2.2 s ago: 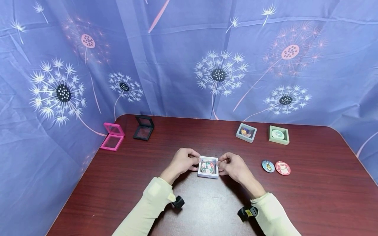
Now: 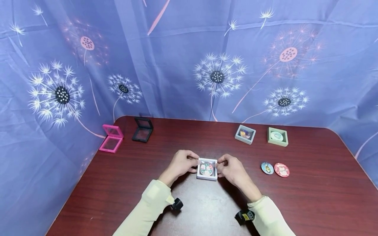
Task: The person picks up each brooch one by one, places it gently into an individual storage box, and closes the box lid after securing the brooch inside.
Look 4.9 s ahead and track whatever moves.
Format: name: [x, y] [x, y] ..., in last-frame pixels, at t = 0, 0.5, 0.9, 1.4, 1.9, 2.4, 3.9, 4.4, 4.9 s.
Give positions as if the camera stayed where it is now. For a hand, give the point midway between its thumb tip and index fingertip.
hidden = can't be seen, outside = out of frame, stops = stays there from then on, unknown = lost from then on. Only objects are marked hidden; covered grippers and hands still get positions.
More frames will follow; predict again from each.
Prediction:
white display box with brooch inside: [207, 169] [207, 169] [208, 168] [209, 162] [210, 157] [211, 154] [214, 146] [215, 144] [215, 142]
left hand: [202, 160] [202, 160] [202, 159] [200, 157] [186, 148] [172, 138] [138, 126] [139, 122] [137, 119]
right hand: [219, 165] [220, 165] [220, 163] [221, 159] [222, 154] [222, 151] [224, 144] [225, 141] [225, 139]

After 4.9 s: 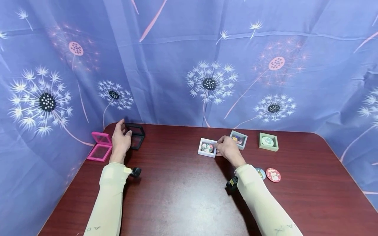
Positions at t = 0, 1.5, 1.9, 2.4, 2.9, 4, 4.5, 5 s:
white display box with brooch inside: [208, 147] [208, 142] stops
black hinged display box: [136, 137] [142, 139] [146, 142] [147, 143] [149, 145] [155, 147] [158, 147] [160, 147]
left hand: [128, 125] [139, 130] [142, 132] [144, 133] [146, 134] [152, 136] [155, 136] [157, 136]
right hand: [218, 145] [218, 140] [218, 138] [218, 139] [221, 146] [244, 152] [254, 157] [257, 166]

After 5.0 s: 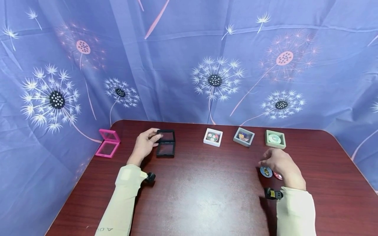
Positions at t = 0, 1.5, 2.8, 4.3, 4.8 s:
black hinged display box: [166, 144] [171, 145] [173, 146] [197, 160] [202, 162]
left hand: [163, 134] [167, 134] [170, 135] [194, 148] [198, 150]

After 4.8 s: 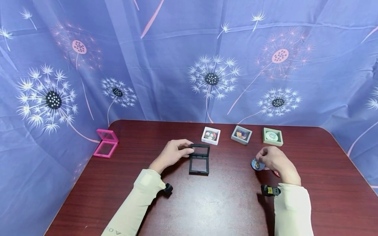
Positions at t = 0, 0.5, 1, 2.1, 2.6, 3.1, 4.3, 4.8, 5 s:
round blue brooch with yellow figure: [258, 165] [257, 163] [257, 163] [252, 162] [243, 161] [237, 161] [223, 162] [219, 163] [218, 164]
left hand: [196, 149] [201, 153] [204, 163] stops
right hand: [261, 159] [260, 158] [260, 158] [255, 157] [247, 156] [240, 157] [226, 157] [222, 159] [220, 159]

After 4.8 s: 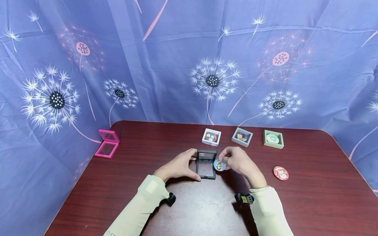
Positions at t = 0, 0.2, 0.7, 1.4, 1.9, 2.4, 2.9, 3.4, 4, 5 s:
round blue brooch with yellow figure: [220, 165] [218, 165] [214, 166] [211, 165] [210, 166] [209, 167] stops
right hand: [222, 160] [221, 160] [218, 161] [215, 160] [214, 162] [213, 162] [213, 162] [214, 163] [213, 163] [218, 161]

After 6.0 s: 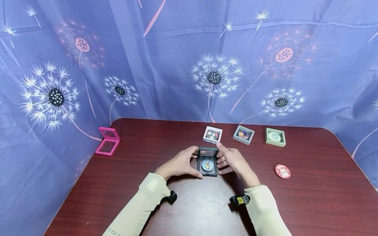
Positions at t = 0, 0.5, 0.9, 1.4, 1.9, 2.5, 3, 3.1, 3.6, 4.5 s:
left hand: [205, 165] [205, 164] [205, 164] [207, 159] [198, 150] [201, 151] stops

